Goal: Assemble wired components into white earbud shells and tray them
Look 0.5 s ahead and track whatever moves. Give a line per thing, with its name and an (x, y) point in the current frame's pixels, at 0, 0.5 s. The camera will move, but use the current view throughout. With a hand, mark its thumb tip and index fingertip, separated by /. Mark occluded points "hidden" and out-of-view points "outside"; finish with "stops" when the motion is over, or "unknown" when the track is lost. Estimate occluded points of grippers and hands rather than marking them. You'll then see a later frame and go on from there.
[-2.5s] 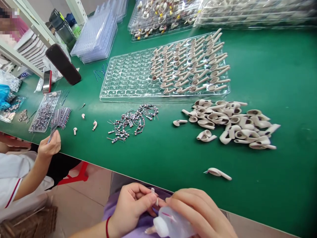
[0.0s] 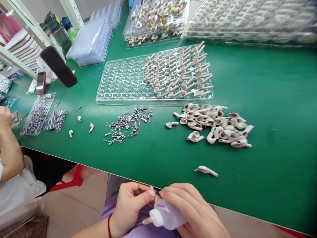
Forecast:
translucent glue bottle: (167, 216) (199, 220)
white earbud shell: (153, 192) (157, 208)
left hand: (157, 194)/(156, 198) (159, 214)/(160, 208)
right hand: (173, 203)/(162, 199) (172, 209)/(181, 204)

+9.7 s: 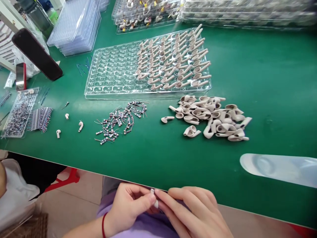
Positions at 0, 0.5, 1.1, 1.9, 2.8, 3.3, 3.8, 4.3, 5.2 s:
white earbud shell: (154, 198) (156, 200) (157, 198) (157, 196) (157, 197) (157, 208) (164, 216) (166, 215) (156, 201)
left hand: (158, 196)/(161, 206) (162, 200)/(163, 209) (163, 197)/(165, 207) (161, 195)/(163, 206) (160, 192)/(163, 204) (160, 217)/(159, 208) (162, 227)/(166, 217) (165, 227)/(169, 217) (164, 206)/(165, 208)
right hand: (169, 202)/(158, 193) (170, 203)/(158, 195) (171, 203)/(157, 195) (171, 202)/(159, 195) (170, 198)/(160, 197) (176, 214)/(166, 218) (168, 220)/(161, 227) (164, 215)/(159, 223) (175, 214)/(158, 210)

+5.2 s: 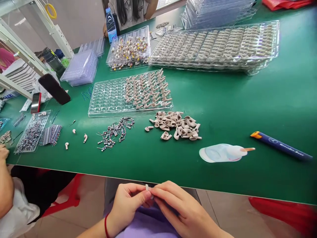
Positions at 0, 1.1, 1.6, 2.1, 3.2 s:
translucent glue bottle: (223, 153) (223, 153) (232, 128) (238, 111) (231, 107)
white earbud shell: (148, 190) (150, 194) (124, 104) (124, 105) hidden
left hand: (153, 192)/(156, 198) (152, 194)/(153, 200) (124, 103)/(127, 104) (125, 105)/(127, 106) (121, 122)/(124, 119)

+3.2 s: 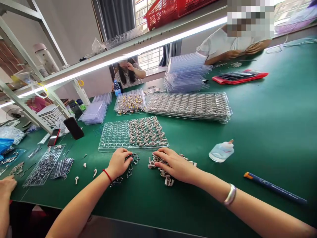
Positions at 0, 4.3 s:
left hand: (131, 158)/(133, 154) (146, 232)/(146, 227)

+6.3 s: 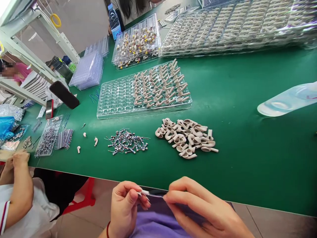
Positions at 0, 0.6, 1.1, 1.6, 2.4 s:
white earbud shell: (144, 192) (145, 194) (153, 197) (155, 198) (156, 202)
white earbud shell: (139, 195) (140, 196) (147, 199) (149, 202) hidden
small wired component: (158, 196) (157, 196) (161, 198) (161, 199) (163, 202)
left hand: (135, 192)/(139, 192) (138, 195)/(140, 194) (149, 204)/(148, 195) (148, 208)/(150, 200) (158, 208)/(157, 202)
right hand: (174, 199)/(167, 205) (172, 199)/(162, 205) (169, 201)/(165, 205) (166, 197)/(163, 198) (167, 204)/(160, 204)

